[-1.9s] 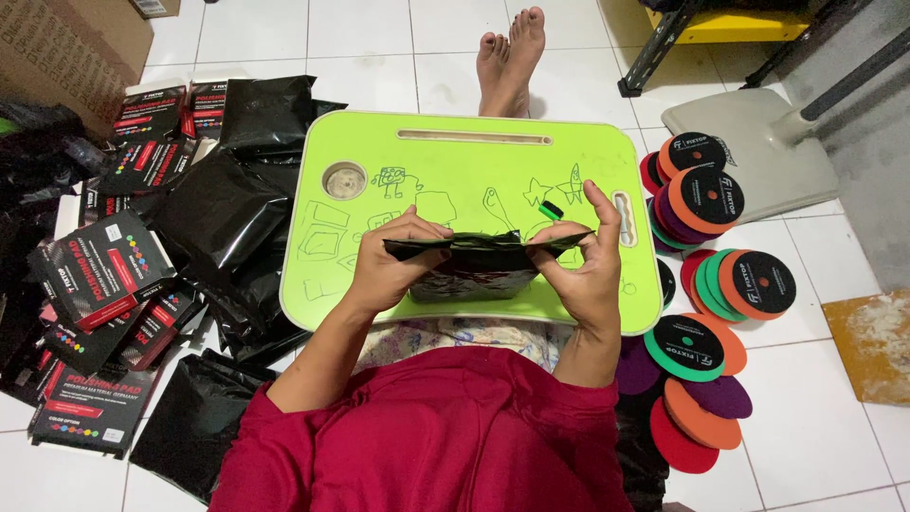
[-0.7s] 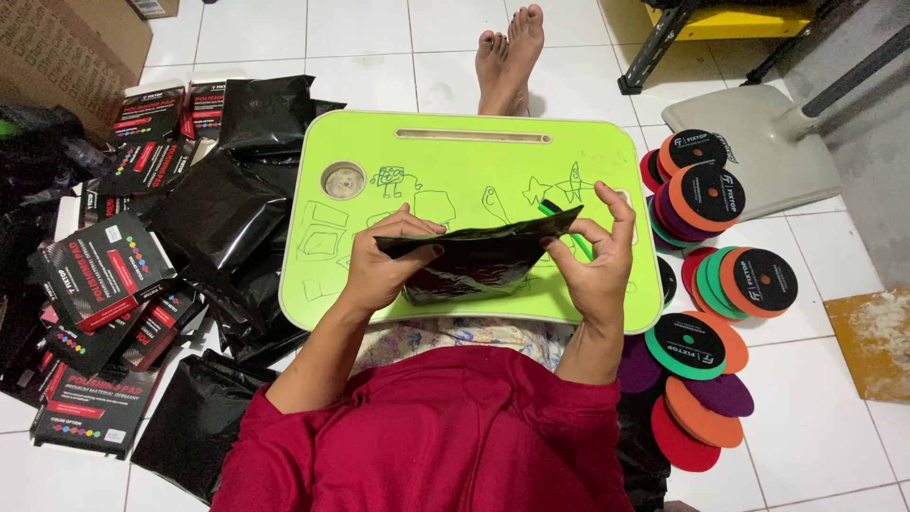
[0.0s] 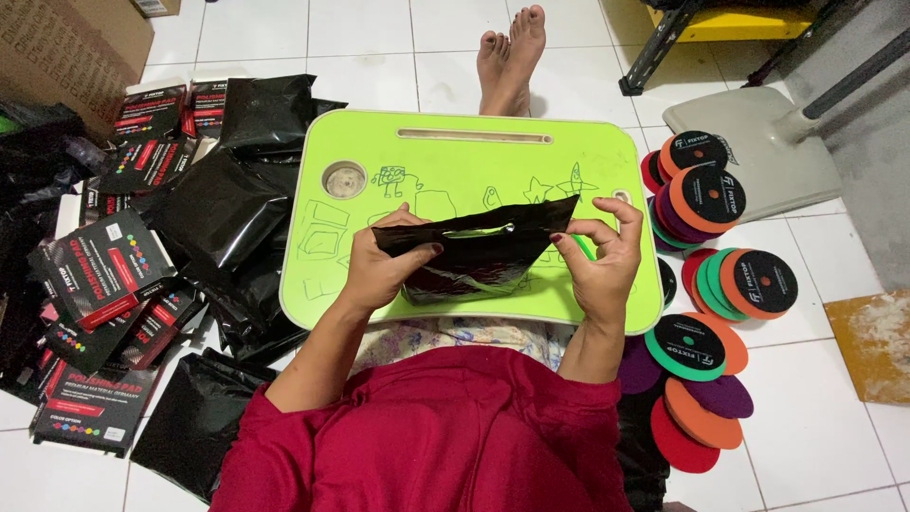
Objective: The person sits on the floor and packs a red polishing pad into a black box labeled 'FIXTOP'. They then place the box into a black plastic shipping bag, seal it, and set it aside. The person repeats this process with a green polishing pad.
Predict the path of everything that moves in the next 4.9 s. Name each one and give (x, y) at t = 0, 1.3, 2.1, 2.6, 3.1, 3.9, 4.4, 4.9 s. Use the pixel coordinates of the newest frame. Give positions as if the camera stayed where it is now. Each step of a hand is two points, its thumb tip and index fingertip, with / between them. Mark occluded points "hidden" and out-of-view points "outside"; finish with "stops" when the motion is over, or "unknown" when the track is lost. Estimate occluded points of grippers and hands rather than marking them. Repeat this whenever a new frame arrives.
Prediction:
black plastic shipping bag: (473, 256) (500, 247) (441, 196) (419, 162) (473, 247) (496, 250) (530, 232) (512, 271)
left hand: (437, 248)/(432, 243) (437, 232)/(435, 222) (367, 168)/(372, 178) (393, 177)/(404, 177) (429, 206)/(438, 211) (454, 248)/(451, 254) (463, 290)/(457, 283) (447, 254)/(445, 228)
right hand: (554, 233)/(604, 199) (579, 215)/(577, 206) (492, 274)/(500, 247) (429, 279)/(423, 221) (558, 234)/(544, 237) (580, 203)/(567, 197) (626, 219)/(621, 205) (586, 240)/(591, 228)

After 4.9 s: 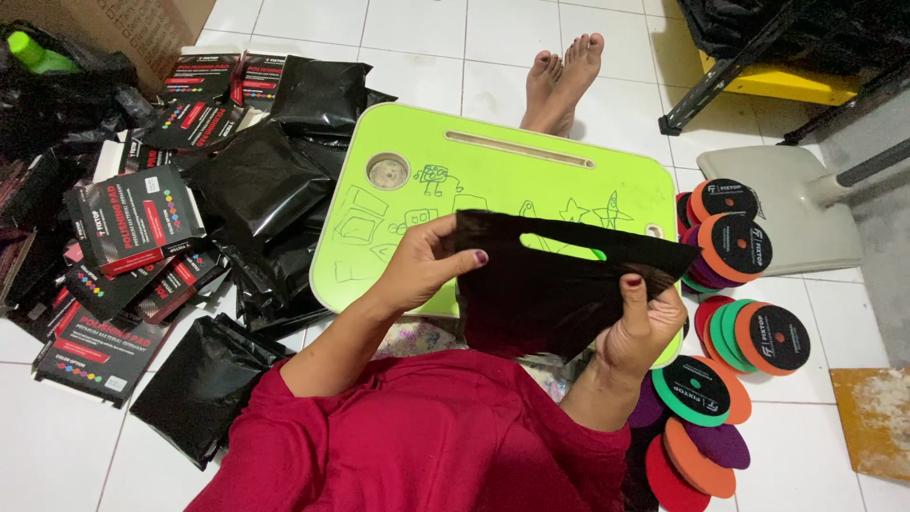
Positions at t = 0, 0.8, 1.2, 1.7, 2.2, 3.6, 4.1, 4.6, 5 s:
black plastic shipping bag: (552, 284) (549, 285) (521, 287) (556, 262) (499, 245) (510, 222) (508, 230) (518, 244) (481, 227)
left hand: (491, 258)/(492, 233) (463, 234)/(462, 233) (438, 212)/(450, 214) (477, 268)/(475, 277) (455, 207)/(458, 214) (442, 214)/(457, 169) (473, 262)/(459, 203) (477, 262)/(467, 217) (446, 207)/(428, 197)
right hand: (631, 267)/(637, 255) (632, 269)/(631, 265) (604, 273)/(597, 278) (663, 246)/(646, 237) (578, 255)/(571, 252) (535, 272)/(561, 229) (542, 258)/(563, 236) (591, 240)/(579, 241) (540, 249)/(576, 209)

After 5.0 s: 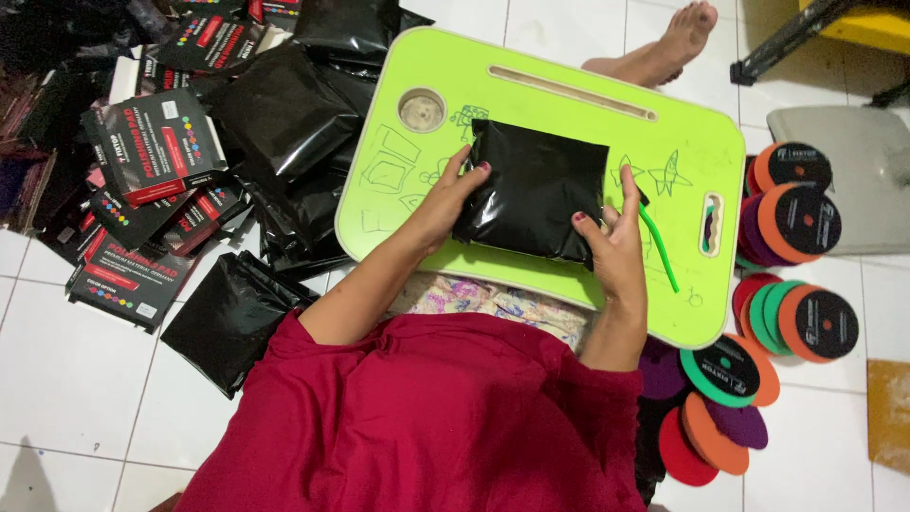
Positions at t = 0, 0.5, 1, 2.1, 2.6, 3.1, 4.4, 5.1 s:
black plastic shipping bag: (533, 192) (487, 214) (216, 298) (274, 311) (247, 307) stops
black FIXTOP polishing pad box: (156, 145) (156, 145) (156, 145) (156, 145) (156, 145) (107, 149) (506, 207) (442, 163)
left hand: (489, 160)/(468, 145) (407, 240)/(389, 197) (118, 359)/(72, 354) (192, 339)/(122, 324) (200, 181)/(207, 189) (164, 159)/(114, 202) (468, 216)/(470, 198) (441, 194)/(487, 182)
right hand: (587, 216)/(635, 172) (498, 255)/(523, 209) (196, 345)/(155, 275) (297, 316)/(285, 267) (243, 266)/(219, 211) (223, 224)/(203, 169) (550, 226)/(562, 210) (677, 237)/(711, 218)

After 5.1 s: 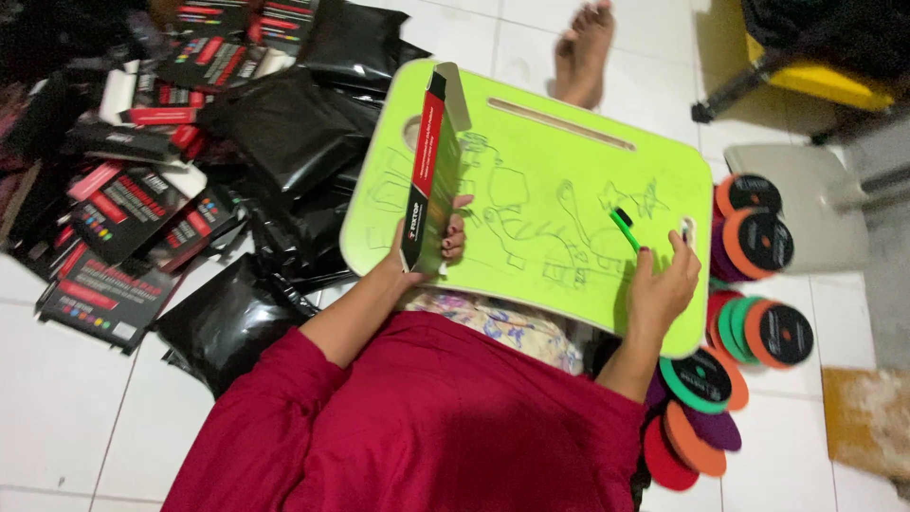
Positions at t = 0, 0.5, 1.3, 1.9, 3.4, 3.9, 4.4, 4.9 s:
black FIXTOP polishing pad box: (434, 178) (447, 184) (591, 247) (551, 271) (555, 313) (535, 311) (557, 302) (564, 303)
left hand: (428, 210)/(471, 198) (487, 219)/(475, 234) (439, 195)/(427, 174) (485, 228)/(497, 216) (482, 344)/(530, 346) (449, 340)/(487, 341) (472, 322)/(509, 299) (475, 336)/(510, 281)
right hand: (644, 250)/(673, 232) (550, 255)/(570, 224) (650, 268)/(656, 242) (570, 277)/(662, 222) (595, 322)/(619, 315) (562, 315)/(586, 312) (576, 310)/(601, 313) (585, 311)/(596, 309)

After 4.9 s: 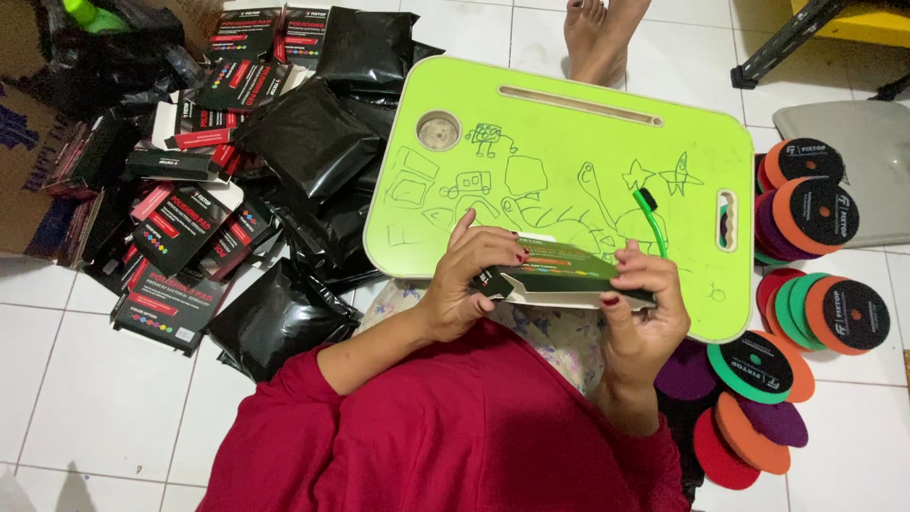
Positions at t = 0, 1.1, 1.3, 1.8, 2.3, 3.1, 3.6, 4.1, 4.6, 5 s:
black FIXTOP polishing pad box: (562, 273) (546, 259) (520, 261) (496, 266) (513, 263) (527, 247) (526, 265) (525, 259) stops
left hand: (486, 316)/(523, 261) (489, 300)/(504, 241) (474, 258)/(469, 230) (453, 238)/(452, 230) (494, 278)/(473, 250) (487, 288)/(521, 252) (488, 305)/(510, 271) (467, 246)/(491, 243) (462, 235)/(487, 238) (471, 244)/(489, 243)
right hand: (602, 287)/(616, 286) (587, 289)/(630, 267) (554, 293)/(633, 277) (538, 302)/(588, 283) (552, 297)/(571, 283) (573, 282)/(597, 265) (563, 292)/(574, 275) (554, 275)/(584, 264) (590, 269)/(604, 268) (591, 260)/(609, 248)

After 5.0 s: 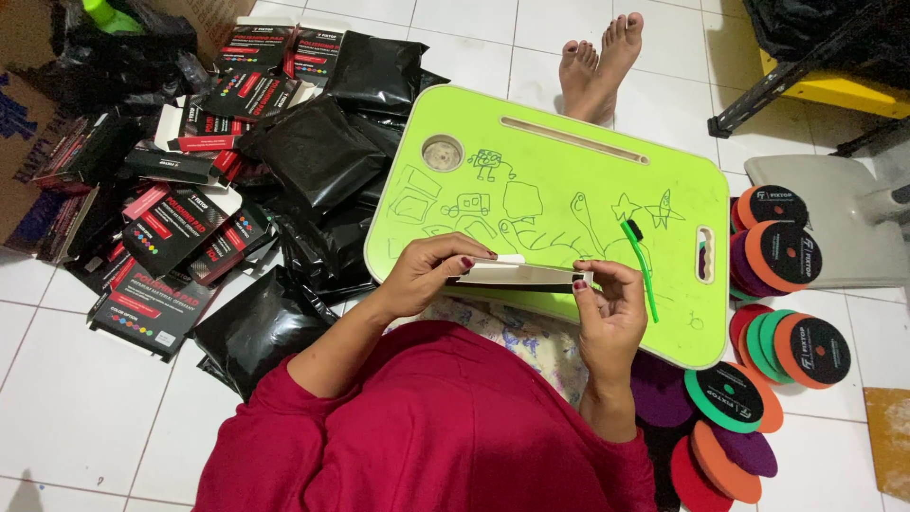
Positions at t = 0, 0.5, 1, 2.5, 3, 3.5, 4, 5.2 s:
black FIXTOP polishing pad box: (515, 273) (521, 279) (516, 263) (524, 255) (519, 257) (510, 254) (500, 263) (478, 270)
left hand: (471, 259)/(487, 258) (422, 287)/(478, 286) (439, 260)/(450, 268) (469, 259)/(488, 221) (482, 298)/(502, 251) (485, 307)/(505, 254) (486, 297)/(495, 247) (497, 306)/(510, 261)
right hand: (580, 280)/(598, 270) (585, 283)/(609, 267) (588, 281)/(611, 266) (593, 276)/(609, 260) (586, 285)/(593, 274) (541, 290)/(544, 275) (516, 282)/(514, 274) (514, 289)/(514, 281)

